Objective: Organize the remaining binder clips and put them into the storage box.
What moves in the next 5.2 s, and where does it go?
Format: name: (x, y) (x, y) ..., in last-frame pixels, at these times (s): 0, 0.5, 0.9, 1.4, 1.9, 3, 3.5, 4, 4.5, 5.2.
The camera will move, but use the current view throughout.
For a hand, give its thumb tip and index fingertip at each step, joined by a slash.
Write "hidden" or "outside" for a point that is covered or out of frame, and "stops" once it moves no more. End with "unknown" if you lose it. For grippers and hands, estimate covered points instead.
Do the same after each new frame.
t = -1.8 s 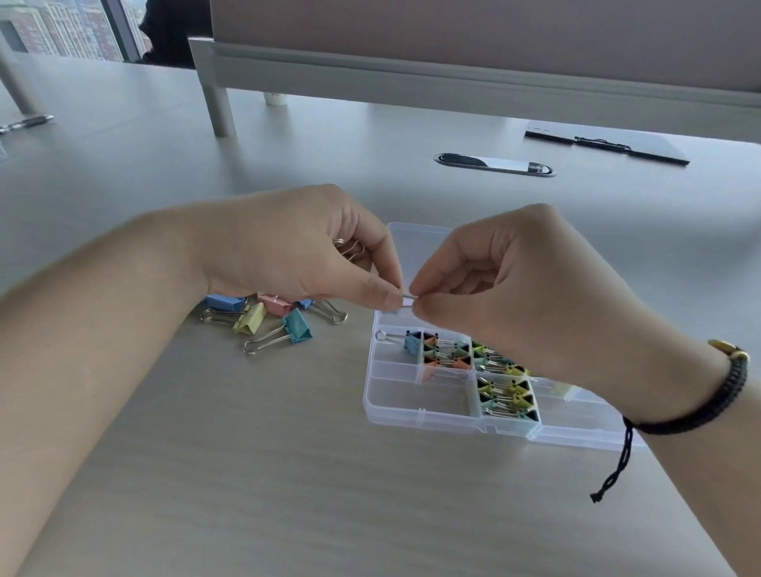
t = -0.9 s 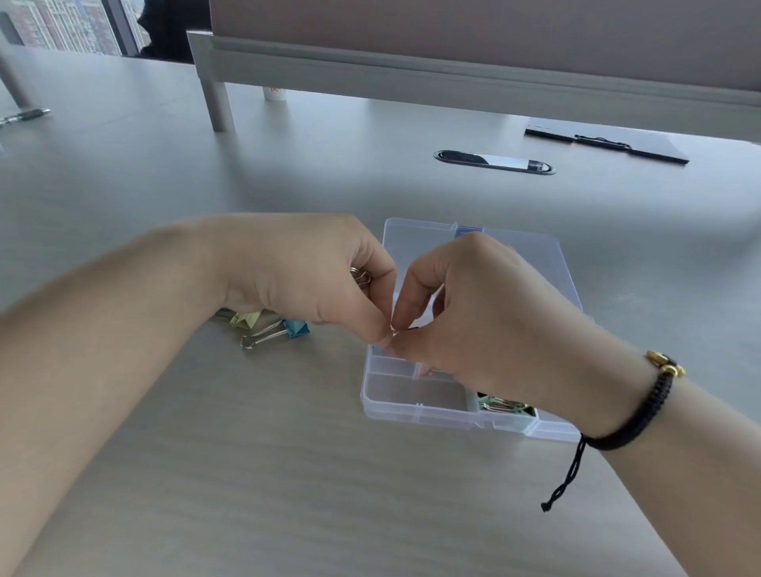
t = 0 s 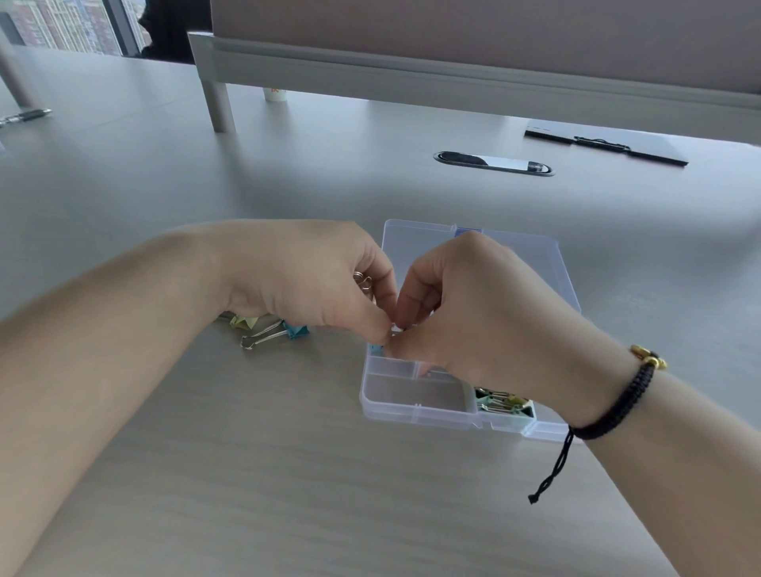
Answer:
small yellow binder clip: hidden hidden hidden (375, 286) hidden (406, 277) (391, 334) (387, 345) (388, 335) (408, 350)
left hand: (395, 338)/(390, 329) (384, 346)/(379, 334) (387, 338)/(382, 334) (401, 289)/(404, 281) (410, 289)/(427, 282) (413, 338)/(396, 327) (393, 339)/(383, 329) (386, 338)/(384, 331) (384, 348)/(383, 337) (375, 319)/(392, 297)
right hand: (389, 343)/(400, 335) (397, 340)/(397, 331) (393, 336)/(396, 328) (396, 251)/(372, 247) (401, 252)/(415, 260) (405, 279)/(410, 282) (392, 338)/(395, 350) (396, 342)/(379, 351) (396, 348)/(394, 347) (382, 276)/(362, 273)

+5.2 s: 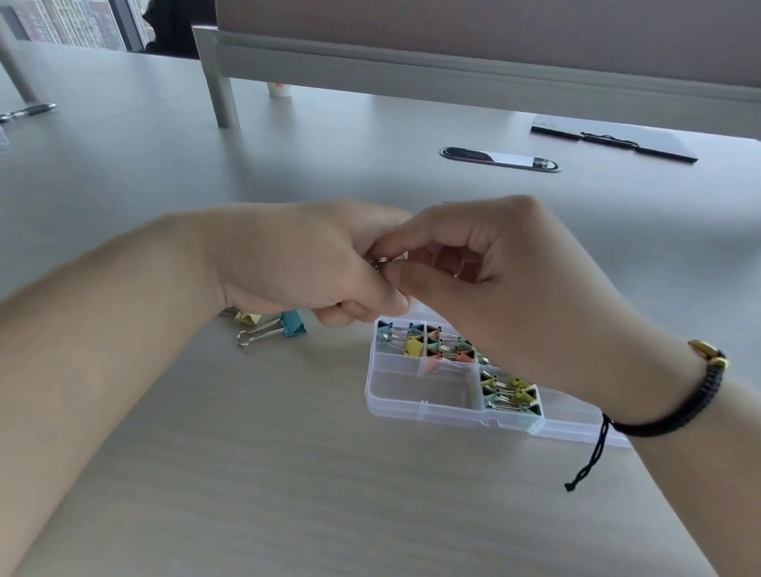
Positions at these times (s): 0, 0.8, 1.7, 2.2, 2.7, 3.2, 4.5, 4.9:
small mint green binder clip: hidden hidden hidden hidden (343, 262) (357, 259) (441, 243) (529, 265)
small turquoise binder clip: hidden (346, 260) (356, 273) (347, 274) (373, 248) (385, 240) hidden hidden
left hand: (380, 315)/(398, 293) (417, 336)/(397, 322) (393, 339)/(378, 334) (397, 356)/(385, 337) (415, 189)/(422, 260) (374, 255)/(417, 223) (450, 217)/(470, 217) (557, 226)/(552, 236)
right hand: (389, 271)/(369, 269) (414, 339)/(426, 356) (423, 345)/(422, 352) (414, 354)/(400, 359) (404, 361)/(384, 359) (407, 299)/(408, 291) (445, 216)/(457, 238) (569, 265)/(558, 266)

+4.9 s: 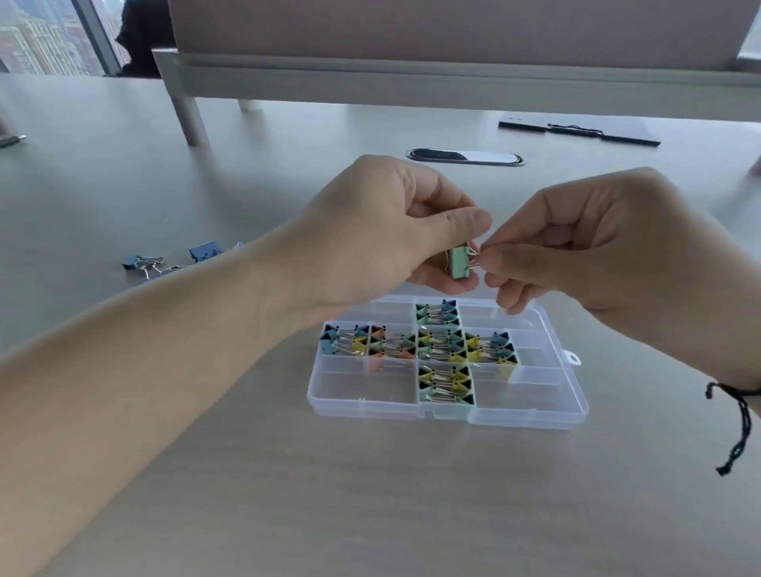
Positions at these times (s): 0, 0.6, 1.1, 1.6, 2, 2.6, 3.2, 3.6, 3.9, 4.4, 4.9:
small mint green binder clip: (459, 262) (535, 331) (534, 340) (527, 332) (520, 340) (520, 339) (521, 339) (521, 336) (512, 338) stops
small turquoise binder clip: hidden hidden hidden hidden (462, 308) (464, 300) (465, 304) (465, 300) (463, 269) (496, 264) (532, 259)
left hand: (483, 223)/(483, 233) (438, 191)/(459, 212) (480, 247)/(488, 253) (478, 253)/(492, 268) (539, 316)/(516, 320) (526, 339)/(509, 345) (520, 335)/(504, 345) (524, 333)/(508, 342) (537, 252)/(526, 266) (552, 253)/(552, 177) (537, 247)/(539, 243)
right hand: (490, 260)/(486, 261) (555, 342)/(554, 347) (546, 339)/(549, 344) (532, 333)/(545, 339) (518, 331)/(543, 341) (510, 347)/(542, 351) (518, 348)/(523, 330) (517, 346)/(523, 343) (524, 286)/(522, 290) (493, 295)/(482, 257) (529, 239)/(538, 255)

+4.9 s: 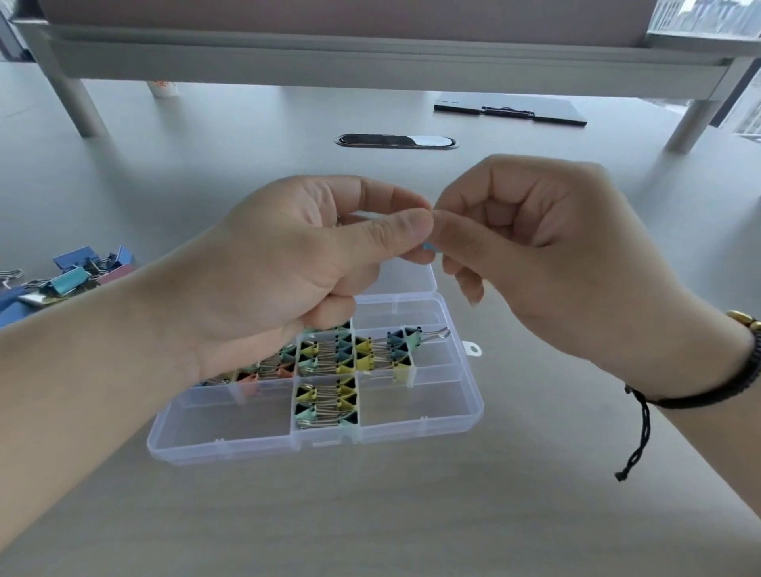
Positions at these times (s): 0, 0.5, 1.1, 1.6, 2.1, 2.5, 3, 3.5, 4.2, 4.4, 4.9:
small turquoise binder clip: (428, 246) (432, 291) (439, 335) (439, 315) (439, 264) (446, 328) (438, 348) (442, 338) stops
small yellow binder clip: (350, 266) (351, 262) (370, 299) (362, 287) (343, 255) (355, 291) hidden hidden hidden hidden hidden
left hand: (423, 232)/(437, 227) (434, 277)/(426, 278) (431, 340)/(435, 334) (438, 333)/(443, 317) (444, 274)/(434, 261) (464, 349)/(439, 344) (444, 348)/(434, 345) (451, 355)/(445, 322) (447, 342)/(438, 332) (441, 340)/(434, 330) (444, 329)/(434, 313)
right hand: (424, 223)/(437, 241) (427, 279)/(431, 267) (454, 334)/(453, 327) (454, 309)/(454, 312) (437, 295)/(435, 268) (457, 325)/(440, 318) (431, 351)/(433, 341) (428, 352)/(429, 332) (433, 320)/(446, 329) (436, 320)/(441, 327) (438, 312)/(440, 322)

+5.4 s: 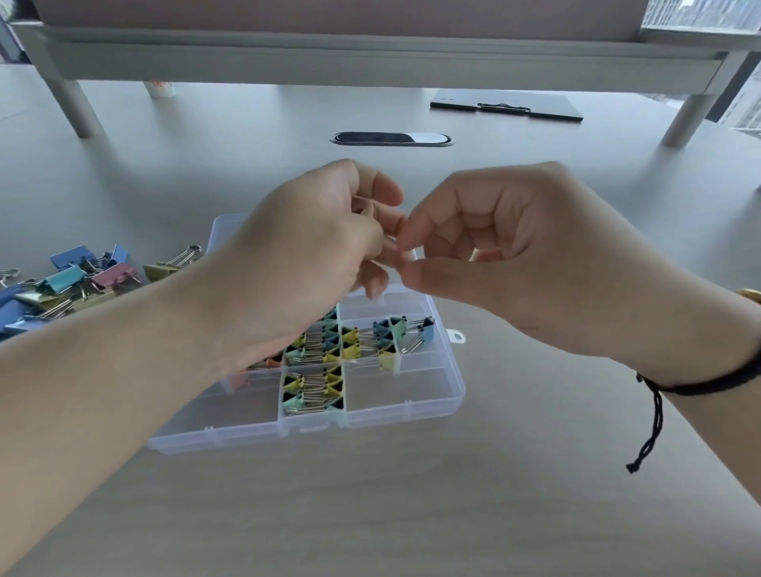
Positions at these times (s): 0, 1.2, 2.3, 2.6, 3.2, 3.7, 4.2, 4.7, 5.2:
small yellow binder clip: hidden (435, 263) (408, 341) (396, 340) (401, 345) (411, 339) (410, 336) stops
left hand: (363, 246)/(400, 215) (443, 337)/(433, 322) (434, 319)/(433, 321) (426, 305)/(433, 316) (407, 329)/(405, 323) (421, 337)/(413, 323) (421, 341)/(410, 332) (413, 345)/(398, 339) (418, 331)/(413, 323)
right hand: (401, 279)/(404, 263) (430, 290)/(424, 247) (424, 347)/(407, 349) (412, 351)/(412, 343) (412, 333)/(422, 319) (421, 319)/(437, 303) (425, 329)/(437, 303) (422, 340)/(426, 319) (389, 346)/(403, 327)

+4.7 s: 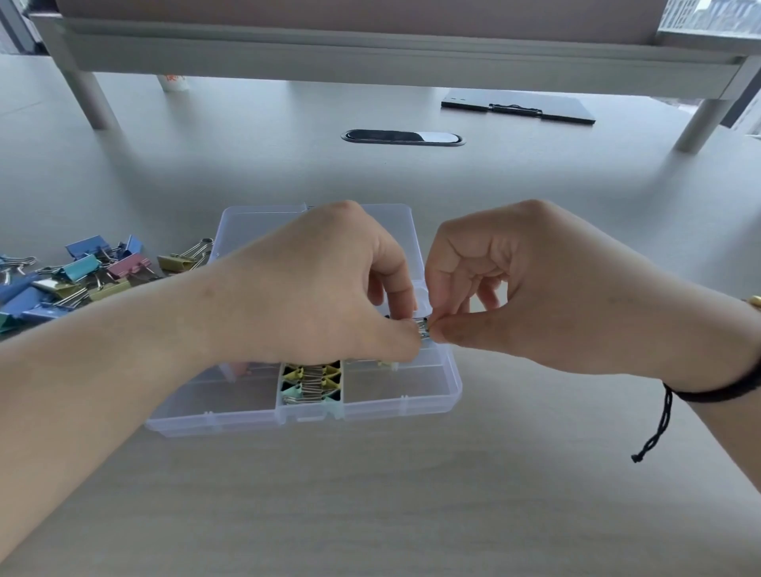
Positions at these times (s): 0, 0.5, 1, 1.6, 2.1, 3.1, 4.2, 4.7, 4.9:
small yellow binder clip: (421, 331) (421, 328) (400, 335) stops
large teal binder clip: outside outside outside outside outside outside (24, 206) (342, 243) (371, 248)
large blue binder clip: (157, 294) (157, 294) (157, 294) (157, 294) (152, 298) (124, 293) (123, 181) (472, 215) (505, 222)
left hand: (424, 342)/(410, 335) (430, 328)/(424, 320) (418, 311)/(420, 298) (27, 228)/(33, 214) (41, 326)/(64, 255) outside (80, 236)/(89, 193) (413, 267)/(403, 260) (432, 249)/(432, 282)
right hand: (434, 337)/(439, 316) (400, 342)/(414, 324) (407, 330)/(409, 311) (127, 291)/(114, 270) (150, 301)/(107, 280) (102, 312)/(98, 303) (29, 219)/(29, 219) (388, 256)/(388, 254) (421, 247)/(409, 257)

